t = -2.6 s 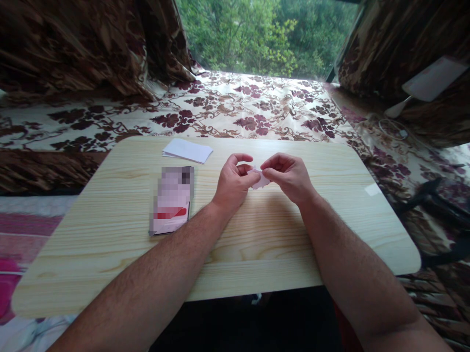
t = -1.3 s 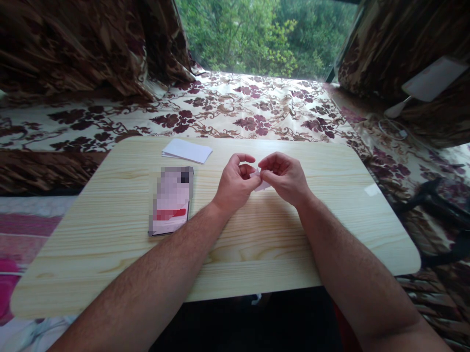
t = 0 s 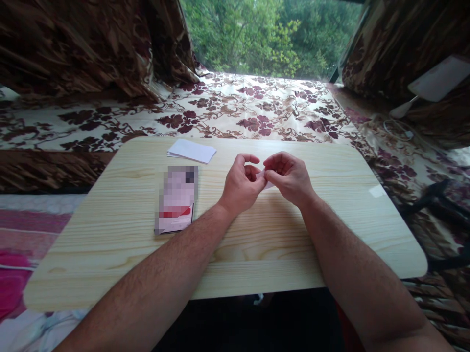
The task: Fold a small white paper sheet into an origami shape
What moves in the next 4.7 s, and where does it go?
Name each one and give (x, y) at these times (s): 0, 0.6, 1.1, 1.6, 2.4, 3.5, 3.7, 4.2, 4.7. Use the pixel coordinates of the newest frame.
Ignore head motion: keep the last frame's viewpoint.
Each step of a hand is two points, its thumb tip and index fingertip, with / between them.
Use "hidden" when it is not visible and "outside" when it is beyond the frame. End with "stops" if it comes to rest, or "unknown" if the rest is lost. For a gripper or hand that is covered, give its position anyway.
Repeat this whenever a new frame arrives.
left hand: (269, 177)/(259, 163) (263, 174)/(251, 160) (262, 174)/(250, 160) (267, 170)/(260, 167) (263, 169)/(259, 172) (266, 166)/(264, 173) stops
right hand: (266, 174)/(266, 167) (270, 163)/(271, 160) (266, 172)/(267, 174) (267, 171)/(268, 174) (269, 169)/(267, 171) stops

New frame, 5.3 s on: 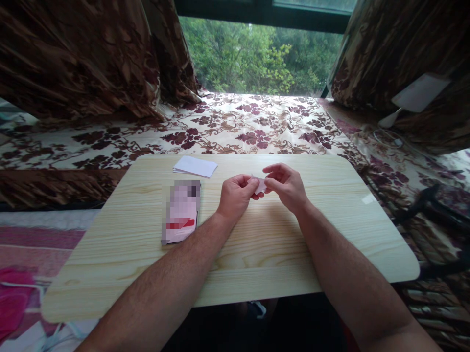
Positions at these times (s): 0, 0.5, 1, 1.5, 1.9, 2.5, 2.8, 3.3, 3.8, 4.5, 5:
left hand: (262, 179)/(260, 183) (263, 181)/(262, 186) (265, 182)/(263, 187) (267, 182)/(264, 188) (268, 183)/(264, 189) (268, 186)/(266, 191) (266, 188)/(262, 193) (267, 188)/(262, 192) (264, 187)/(258, 192) (253, 177)/(254, 184) (257, 179)/(254, 176)
right hand: (264, 182)/(264, 174) (263, 182)/(266, 183) (265, 182)/(268, 185) (262, 183)/(266, 183) (264, 183)/(266, 184) (264, 183)/(265, 186) (262, 183)/(263, 185) (262, 184)/(265, 185) (261, 182)/(264, 184) (259, 183)/(265, 184) (262, 177)/(264, 177)

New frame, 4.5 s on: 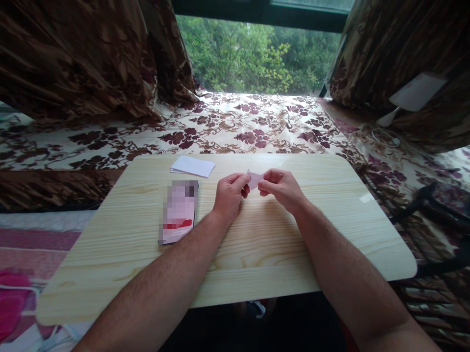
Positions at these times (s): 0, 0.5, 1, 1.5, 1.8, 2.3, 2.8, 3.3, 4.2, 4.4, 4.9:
small folded white paper: (253, 180) (256, 181) (255, 177) (256, 179) (258, 182) (257, 185) (256, 185) (256, 186) (260, 189) (259, 187) (258, 185)
left hand: (251, 177)/(252, 183) (255, 178)/(252, 175) (258, 180)/(255, 178) (255, 180)/(254, 177) (257, 182)/(256, 182) (258, 180)/(259, 187) stops

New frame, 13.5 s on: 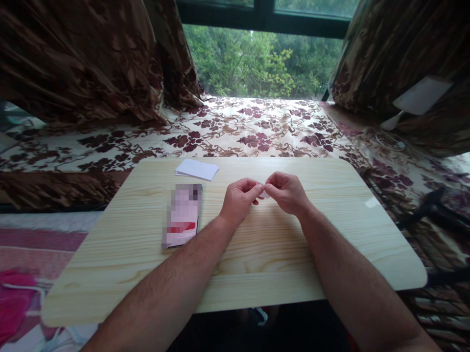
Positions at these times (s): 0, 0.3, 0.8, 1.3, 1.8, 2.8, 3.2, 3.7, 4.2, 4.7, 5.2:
small folded white paper: (263, 192) (262, 194) (263, 194) (261, 185) (259, 185) (261, 185) (260, 186) (259, 184) (258, 187) (260, 181) (260, 185)
left hand: (266, 186)/(263, 190) (262, 186)/(261, 191) (262, 186)/(261, 191) (259, 181)/(256, 184) (254, 177)/(257, 180) (258, 182)/(259, 186) (255, 179)/(259, 186) (256, 180)/(252, 174) (253, 177)/(255, 172) (259, 183)/(256, 181) (260, 183)/(258, 180)
right hand: (265, 187)/(268, 191) (263, 189)/(266, 192) (263, 189)/(266, 192) (267, 178)/(266, 177) (268, 181)/(266, 180) (268, 180)/(267, 176) (267, 181)/(267, 178) (267, 180)/(268, 174) (262, 184)/(265, 188) stops

